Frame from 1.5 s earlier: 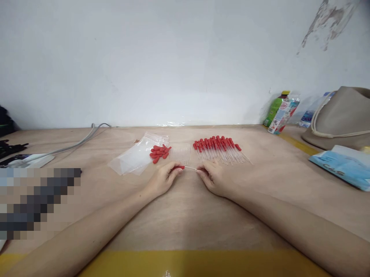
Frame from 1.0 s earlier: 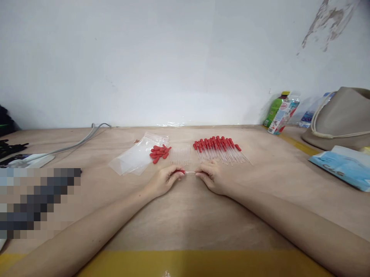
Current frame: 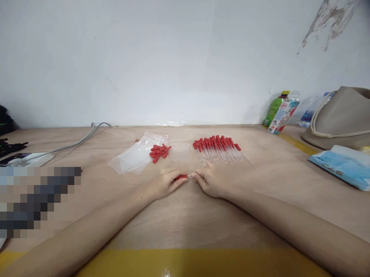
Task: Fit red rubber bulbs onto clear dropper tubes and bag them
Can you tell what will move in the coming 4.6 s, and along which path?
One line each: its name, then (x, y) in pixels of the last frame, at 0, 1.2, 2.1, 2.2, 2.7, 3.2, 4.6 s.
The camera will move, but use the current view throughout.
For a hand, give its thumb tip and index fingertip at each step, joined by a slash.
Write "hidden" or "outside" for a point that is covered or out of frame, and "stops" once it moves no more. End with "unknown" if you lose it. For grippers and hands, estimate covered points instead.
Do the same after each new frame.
red rubber bulb: hidden (156, 158) (175, 171) (177, 169) (180, 170) (181, 176) (184, 171)
clear dropper tube: hidden hidden (201, 159) (198, 164) (191, 171) stops
left hand: (186, 180)/(188, 177) (158, 160)/(158, 158) (177, 170)/(179, 171) (178, 170)/(180, 171) (183, 173)/(183, 172) (184, 177)/(186, 178) (182, 174)/(182, 166)
right hand: (193, 175)/(196, 183) (191, 149)/(194, 152) (207, 164)/(200, 161) (203, 168)/(197, 166) (196, 174)/(193, 175) (196, 174)/(193, 177) (197, 172)/(198, 175)

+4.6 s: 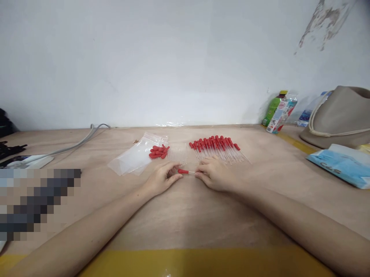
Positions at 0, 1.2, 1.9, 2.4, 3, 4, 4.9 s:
red rubber bulb: hidden hidden hidden (160, 155) (177, 176) (178, 169) (181, 179)
clear dropper tube: hidden hidden hidden hidden (196, 166) (190, 170) (191, 178)
left hand: (181, 175)/(182, 167) (178, 172)/(178, 170) (162, 156)/(162, 154) (164, 156)/(162, 156) (173, 177)/(176, 173) (180, 171)/(183, 171) (186, 181)/(188, 180)
right hand: (196, 172)/(198, 176) (195, 148)/(201, 155) (190, 152)/(191, 154) (189, 151)/(191, 152) (202, 170)/(206, 174) (197, 172)/(194, 173) (194, 177)/(196, 185)

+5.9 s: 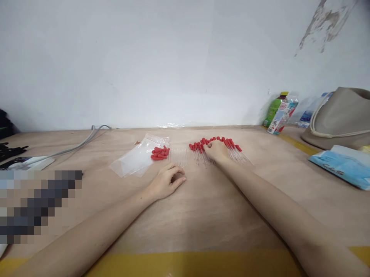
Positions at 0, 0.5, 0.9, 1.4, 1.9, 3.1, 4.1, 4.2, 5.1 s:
red rubber bulb: hidden hidden hidden (156, 156) (156, 156) (184, 171) (183, 177) (184, 178) (204, 147)
clear dropper tube: hidden hidden hidden hidden (201, 155) (194, 171) (194, 176) (194, 177) (209, 156)
left hand: (184, 178)/(185, 176) (184, 178)/(185, 176) (175, 167)/(174, 164) (160, 157)/(160, 155) (159, 157)/(158, 156) (184, 173)/(186, 173) (188, 180)/(188, 180) (188, 181)/(188, 180) (183, 174)/(182, 172)
right hand: (206, 146)/(207, 152) (205, 147)/(208, 153) (192, 153)/(196, 156) (190, 157)/(193, 160) (205, 160)/(204, 162) (202, 173)/(196, 171) (199, 177)/(196, 179) (198, 177)/(197, 181) (208, 155)/(209, 160)

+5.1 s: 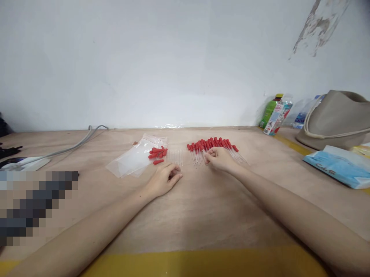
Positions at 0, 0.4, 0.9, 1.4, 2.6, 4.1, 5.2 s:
red rubber bulb: (158, 162) (158, 162) (158, 162) (159, 160) (178, 169) (180, 175) hidden
left hand: (180, 175)/(180, 173) (179, 175)/(179, 175) (179, 173)/(178, 173) (161, 161)/(160, 161) (180, 172)/(182, 170) (182, 177)/(184, 171) (165, 159)/(162, 152)
right hand: (205, 155)/(206, 160) (197, 149)/(199, 152) (192, 149)/(195, 155) (184, 155)/(187, 159) (197, 173)/(192, 172) (192, 174)/(192, 179) (189, 157)/(192, 158)

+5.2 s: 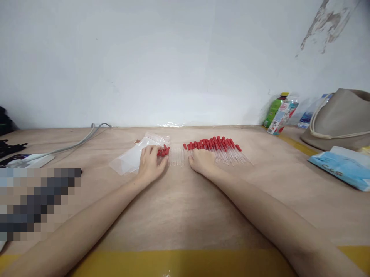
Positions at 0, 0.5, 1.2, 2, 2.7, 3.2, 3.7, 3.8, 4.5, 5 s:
red rubber bulb: hidden (166, 150) (177, 172) (178, 169) (179, 175) (180, 177) (199, 139) (196, 138) hidden hidden
clear dropper tube: hidden hidden (200, 155) (190, 171) (191, 176) (190, 177) (205, 148) (201, 146) hidden hidden
left hand: (167, 158)/(165, 151) (168, 152)/(166, 152) (174, 174)/(175, 171) (180, 171)/(180, 171) (184, 178)/(183, 178) (185, 180)/(185, 177) (180, 174)/(180, 172) (180, 174)/(180, 174) (160, 155)/(157, 151) (167, 145)/(161, 146)
right hand: (191, 156)/(194, 157) (182, 156)/(185, 156) (204, 161)/(199, 157) (197, 174)/(195, 175) (197, 175)/(197, 179) (193, 176)/(195, 182) (206, 149)/(206, 157) (201, 146)/(202, 153) (185, 156)/(187, 160) (187, 155)/(190, 156)

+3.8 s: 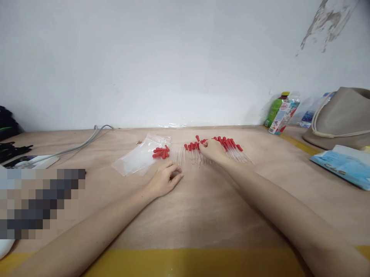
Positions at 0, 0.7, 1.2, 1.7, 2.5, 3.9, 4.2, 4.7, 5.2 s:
red rubber bulb: hidden hidden hidden (174, 135) (182, 169) (184, 181) (191, 160) hidden hidden
clear dropper tube: hidden hidden (187, 152) (200, 161) (195, 172) (195, 181) (203, 165) hidden hidden
left hand: (182, 174)/(181, 174) (162, 156)/(159, 152) (168, 145)/(163, 146) (177, 141)/(175, 141) (185, 173)/(186, 172) (189, 183)/(190, 182) (187, 177)/(187, 168) (186, 177)/(187, 175) (170, 160)/(169, 160)
right hand: (203, 146)/(204, 153) (186, 156)/(189, 160) (189, 155)/(191, 156) (208, 166)/(202, 163) (204, 175)/(202, 176) (196, 177)/(199, 187) (205, 165)/(206, 172) (198, 148)/(201, 152) (182, 155)/(186, 158)

